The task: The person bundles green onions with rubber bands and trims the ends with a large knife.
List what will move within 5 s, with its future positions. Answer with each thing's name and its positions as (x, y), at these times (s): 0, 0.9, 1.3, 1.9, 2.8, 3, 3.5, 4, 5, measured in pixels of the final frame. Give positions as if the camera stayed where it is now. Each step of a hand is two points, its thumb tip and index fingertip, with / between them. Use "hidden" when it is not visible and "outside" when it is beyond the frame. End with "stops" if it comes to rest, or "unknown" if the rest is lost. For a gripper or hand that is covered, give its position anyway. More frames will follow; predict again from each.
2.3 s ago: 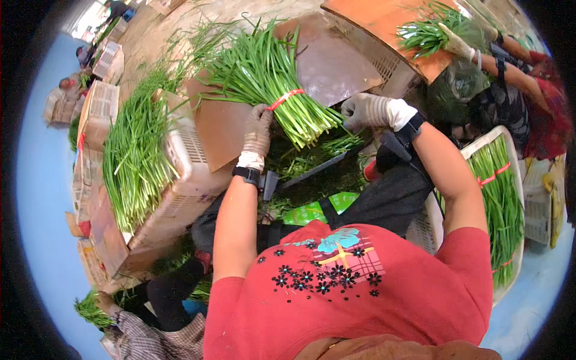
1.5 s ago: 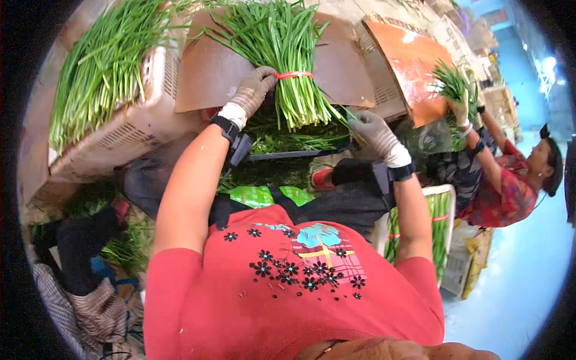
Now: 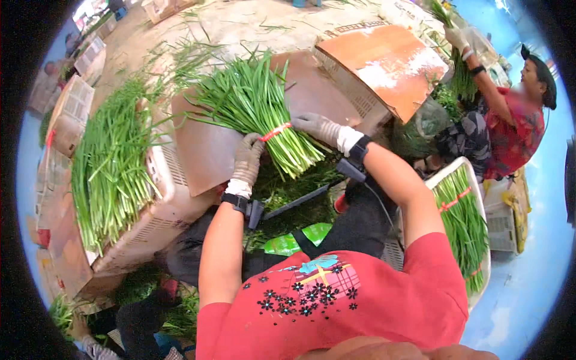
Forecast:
red tie band: (275, 131) (279, 128) (285, 128) (275, 127) (257, 126) (258, 126) (258, 124) (261, 126) (267, 130)
left hand: (262, 139)/(261, 140) (268, 130)/(265, 128) (275, 130)/(272, 128) (269, 130)/(268, 127) (254, 127)/(251, 126) (259, 125)/(254, 125) (262, 132)/(260, 125) stops
right hand: (290, 133)/(285, 125) (279, 147)/(275, 120) (294, 120)/(292, 113) (280, 127)/(282, 125) (263, 133)/(262, 127) (264, 133)/(264, 127) (262, 126)/(264, 120) (266, 125)/(266, 121) (272, 130)/(274, 128)

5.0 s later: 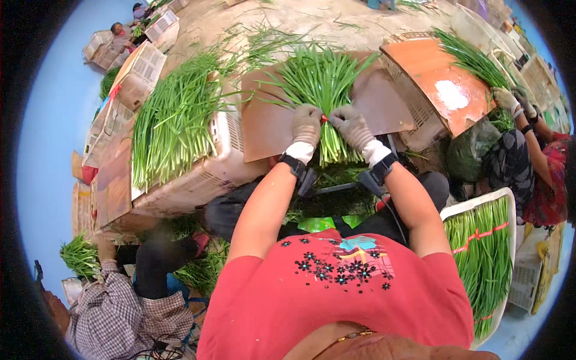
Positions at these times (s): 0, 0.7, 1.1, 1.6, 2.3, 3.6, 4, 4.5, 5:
bundle of green onions: (324, 99) (326, 99) (329, 101) (329, 98) (327, 101) (328, 99) (329, 99) (324, 103) (329, 113)
red tie band: (325, 118) (337, 112) (335, 121) (335, 123) (328, 126) (330, 121) (330, 123) (327, 124) (333, 131)
left hand: (322, 117)/(319, 115) (334, 128)/(334, 113) (333, 124)/(334, 117) (328, 119)/(328, 114) (322, 129)/(321, 122) (322, 127)/(320, 117) (324, 120)/(322, 118) (298, 118)/(296, 125) (331, 134)/(341, 136)
right hand: (329, 118)/(331, 117) (335, 123)/(331, 122) (349, 110)/(348, 107) (338, 117)/(339, 116) (331, 121)/(325, 114) (331, 112)/(321, 105) (328, 116)/(328, 115) (349, 127)/(348, 124) (336, 135)/(329, 139)

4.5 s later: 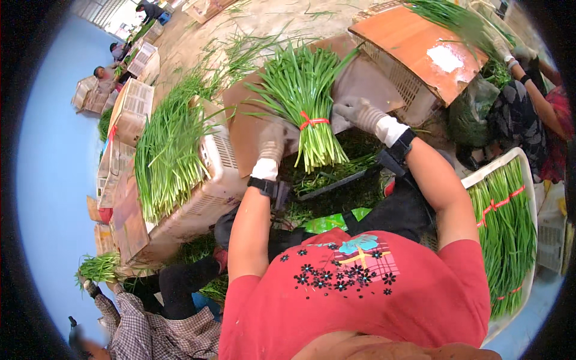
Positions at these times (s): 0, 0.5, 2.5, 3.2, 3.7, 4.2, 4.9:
bundle of green onions: (304, 101) (310, 111) (278, 80) (276, 87) (278, 83) (291, 89) (282, 90)
red tie band: (312, 121) (318, 129) (278, 93) (275, 99) (279, 93) (298, 104) (279, 104)
left hand: (283, 122)/(284, 128) (316, 132)/(328, 131) (257, 111)/(285, 99) (280, 115)/(284, 99) (264, 110)/(281, 100) (297, 112)/(312, 108) (263, 120)/(282, 108)
right hand: (335, 120)/(334, 116) (322, 132)/(318, 136) (317, 89)/(311, 99) (309, 101)/(306, 110) (315, 107)/(315, 117) (313, 89)/(320, 85) (364, 90)/(366, 97)

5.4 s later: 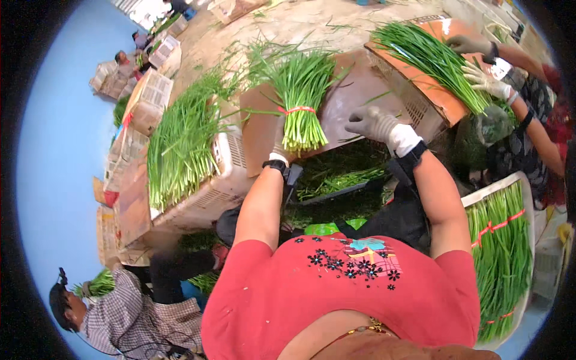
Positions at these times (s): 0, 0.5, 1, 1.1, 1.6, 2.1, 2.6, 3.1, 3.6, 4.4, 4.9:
bundle of green onions: (301, 95) (317, 122) (292, 105) (302, 112) (302, 112) (302, 112) (302, 112) (302, 112) (302, 112) (302, 115) (289, 126)
red tie band: (299, 110) (318, 141) (320, 104) (331, 106) (331, 106) (331, 106) (331, 106) (331, 106) (331, 106) (326, 113) (310, 112)
large knife: hidden hidden hidden hidden hidden hidden (438, 152) (340, 82) (385, 56) (364, 66) (384, 63)
left hand: (284, 118)/(303, 111) (322, 140)/(325, 135) (344, 129)/(347, 115) (373, 160)/(370, 147) (391, 184)/(385, 185) (386, 186)/(386, 188) (393, 183)/(388, 182) (371, 152)/(365, 133) (334, 173)/(332, 167) (291, 126)/(293, 107) (290, 154)/(281, 133)
right hand: (352, 133)/(350, 123) (313, 135)/(310, 129) (390, 84)/(386, 79) (406, 86)/(403, 83) (435, 161)/(437, 160) (418, 159)/(422, 154) (462, 155)/(457, 149) (352, 119)/(355, 116) (385, 92)/(385, 95) (375, 99)/(378, 90) (385, 95)/(390, 94)

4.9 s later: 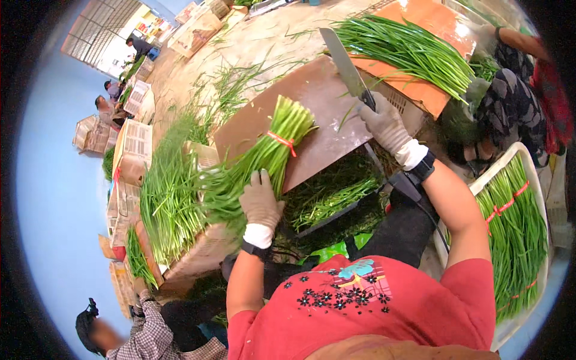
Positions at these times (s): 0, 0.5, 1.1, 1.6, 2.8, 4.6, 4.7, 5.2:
bundle of green onions: (265, 162) (274, 159) (254, 152) (264, 162) (273, 160) (268, 157) stops
large knife: (347, 69) (327, 88) (325, 97) (328, 122) (335, 122) (318, 119) (326, 122) (326, 128)
left hand: (274, 190)/(260, 172) (287, 134)/(265, 115) (309, 132)/(295, 115) (321, 142)/(309, 129) (329, 135)/(319, 126) (321, 138)/(313, 130) stops
right hand: (356, 106)/(362, 102) (347, 120)/(345, 107) (350, 129)/(349, 115) (344, 141)/(344, 133) (356, 143)/(356, 134) (338, 134)/(343, 134) (341, 135)/(346, 137) (339, 153)/(342, 146)

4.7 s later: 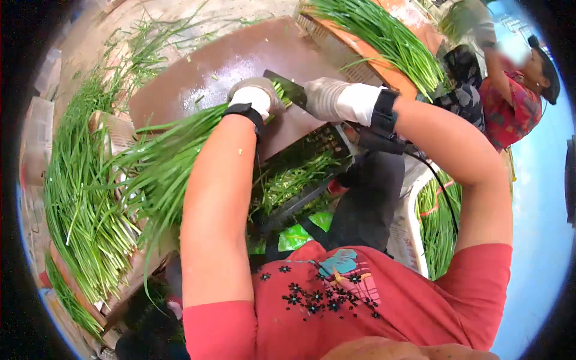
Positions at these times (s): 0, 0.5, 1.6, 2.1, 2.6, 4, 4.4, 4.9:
bundle of green onions: (203, 133) (200, 131) (210, 131) (207, 136) (201, 134) (220, 146) (265, 144) (327, 157)
red tie band: hidden hidden hidden hidden hidden (236, 121) (267, 119) (323, 157)
left hand: (279, 106)/(264, 99) (277, 106)/(265, 96) (276, 103)/(268, 91) (276, 106)/(264, 91) (273, 109)/(260, 92) (228, 155)/(204, 120) (284, 162)/(248, 127) (364, 182)/(332, 112)
right hand: (310, 108)/(311, 110) (308, 128)/(307, 120) (319, 82)/(318, 77) (273, 85)/(271, 81) (292, 146)/(288, 138) (288, 151)/(289, 135) (308, 156)/(289, 124) (314, 177)/(294, 126)

